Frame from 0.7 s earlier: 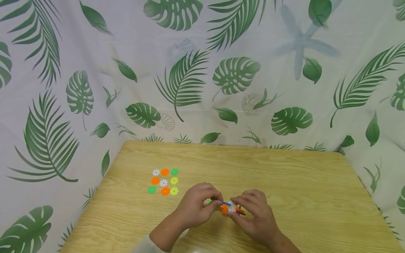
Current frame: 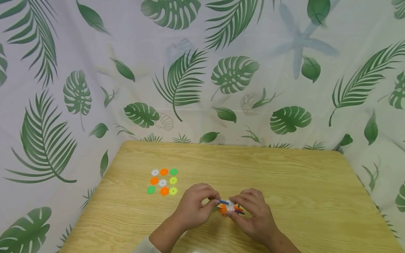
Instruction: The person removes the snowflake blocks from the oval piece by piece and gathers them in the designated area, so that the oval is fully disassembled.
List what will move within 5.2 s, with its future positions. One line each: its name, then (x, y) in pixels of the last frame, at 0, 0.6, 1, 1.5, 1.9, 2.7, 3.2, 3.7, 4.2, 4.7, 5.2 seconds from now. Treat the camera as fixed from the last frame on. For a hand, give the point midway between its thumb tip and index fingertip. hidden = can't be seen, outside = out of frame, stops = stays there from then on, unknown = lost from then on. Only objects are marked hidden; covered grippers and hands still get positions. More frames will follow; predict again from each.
blue snowflake block: (223, 202) (199, 182) (181, 186) (167, 187) (159, 191) (150, 198) (147, 200) stops
white snowflake block: (230, 207) (241, 203) (240, 204) (239, 204) (240, 205) (239, 205) (239, 206) (238, 207) (237, 208) (232, 210) (230, 212)
orange snowflake block: (223, 209) (230, 210) (229, 210) (229, 211) (228, 213) (227, 214) stops
left hand: (225, 196) (202, 179) (187, 182) (173, 182) (166, 184) (158, 190) (154, 192) (154, 192) (180, 185) (223, 197) (232, 206)
right hand: (232, 200) (242, 198) (241, 198) (241, 199) (241, 199) (240, 200) (240, 201) (239, 202) (238, 202) (234, 204) (232, 205)

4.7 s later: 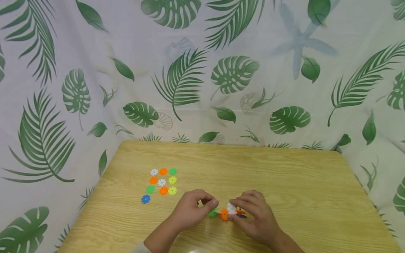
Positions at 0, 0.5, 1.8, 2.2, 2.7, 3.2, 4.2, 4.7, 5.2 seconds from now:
white snowflake block: (231, 209) (229, 211) (226, 212) (226, 213) (211, 199) (208, 197) (192, 197) (180, 195) (167, 193)
orange snowflake block: (224, 214) (226, 217) (228, 216) (226, 211) (231, 208) (231, 208) (232, 210) stops
left hand: (222, 197) (231, 205) (228, 206) (227, 206) (213, 193) (211, 192) (196, 190) (185, 188) (174, 187)

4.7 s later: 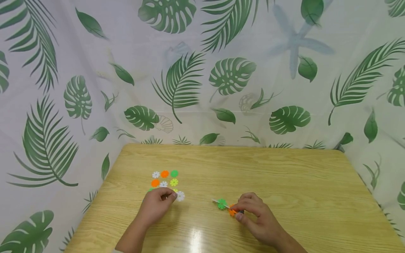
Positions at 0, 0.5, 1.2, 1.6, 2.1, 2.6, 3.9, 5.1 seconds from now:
white snowflake block: (180, 196) (167, 195) (159, 202) (159, 202) (160, 202) hidden (159, 202) (159, 202)
orange snowflake block: (233, 212) (233, 213) (233, 213) (233, 213) (233, 214) (233, 214) (228, 216) (222, 201)
blue snowflake block: hidden hidden hidden hidden hidden hidden (235, 216) (229, 204)
left hand: (185, 189) (175, 189) (167, 194) (166, 194) (168, 194) (190, 190) (233, 209) (225, 195)
right hand: (238, 204) (238, 204) (237, 204) (238, 204) (238, 204) (237, 205) (231, 210) (230, 199)

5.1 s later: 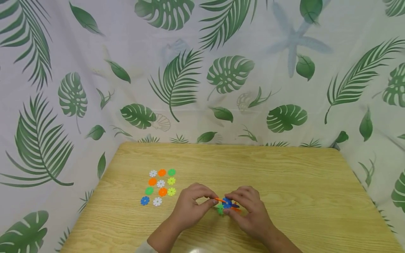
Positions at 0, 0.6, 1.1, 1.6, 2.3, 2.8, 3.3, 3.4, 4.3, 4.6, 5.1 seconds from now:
orange snowflake block: (220, 200) (198, 185) (185, 189) (176, 195) (172, 200) stops
blue snowflake block: (227, 203) (238, 196) (238, 195) (238, 196) (237, 196) (236, 197) (233, 198) (231, 199) (222, 203) (221, 204) (219, 205)
dark navy snowflake block: (235, 206) (245, 201) (245, 200) (245, 201) (244, 201) (244, 202) (241, 202) (240, 203) (230, 206) (229, 206) hidden
left hand: (223, 194) (205, 182) (191, 183) (183, 190) (179, 193) (178, 192) (192, 187) (197, 188) (224, 194) stops
right hand: (228, 198) (238, 193) (238, 192) (238, 192) (238, 192) (238, 193) (234, 193) (233, 194) (225, 198) (224, 199) (228, 202)

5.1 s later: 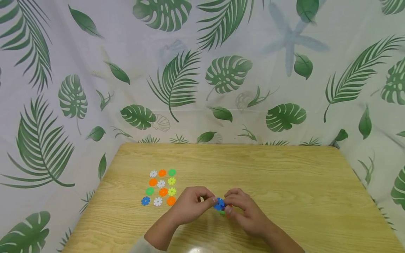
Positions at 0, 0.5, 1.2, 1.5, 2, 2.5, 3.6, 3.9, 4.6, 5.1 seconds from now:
chain of interlocked snowflake blocks: (225, 207) (226, 205) (227, 202) (239, 199) (238, 201) (237, 202) (235, 204) stops
blue snowflake block: (219, 204) (217, 203) (212, 197) (190, 183) (180, 196) (175, 208) (170, 212) stops
dark navy snowflake block: hidden hidden (224, 204) (237, 199) (236, 202) (235, 203) (233, 205) (233, 205) (231, 205) (229, 204)
left hand: (222, 195) (221, 195) (214, 189) (195, 178) (186, 189) (182, 199) (178, 204) (179, 203) (203, 195) (224, 199)
right hand: (228, 201) (227, 200) (228, 200) (239, 194) (238, 196) (238, 198) (236, 199) (236, 199) (234, 197) (232, 196)

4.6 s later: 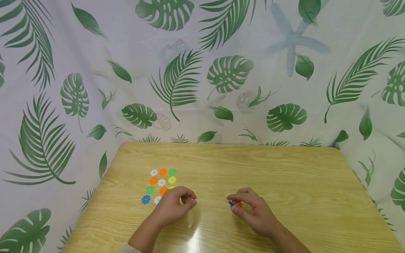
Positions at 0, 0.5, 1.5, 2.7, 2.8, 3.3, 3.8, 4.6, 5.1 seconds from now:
dark navy snowflake block: (232, 204) (229, 204) (225, 207) (218, 199) (217, 199) (202, 185) (180, 190) (160, 208) (159, 210)
left hand: (203, 194) (225, 199) (227, 200) (221, 193) (221, 193) (207, 182) (186, 186) (168, 200) (166, 203)

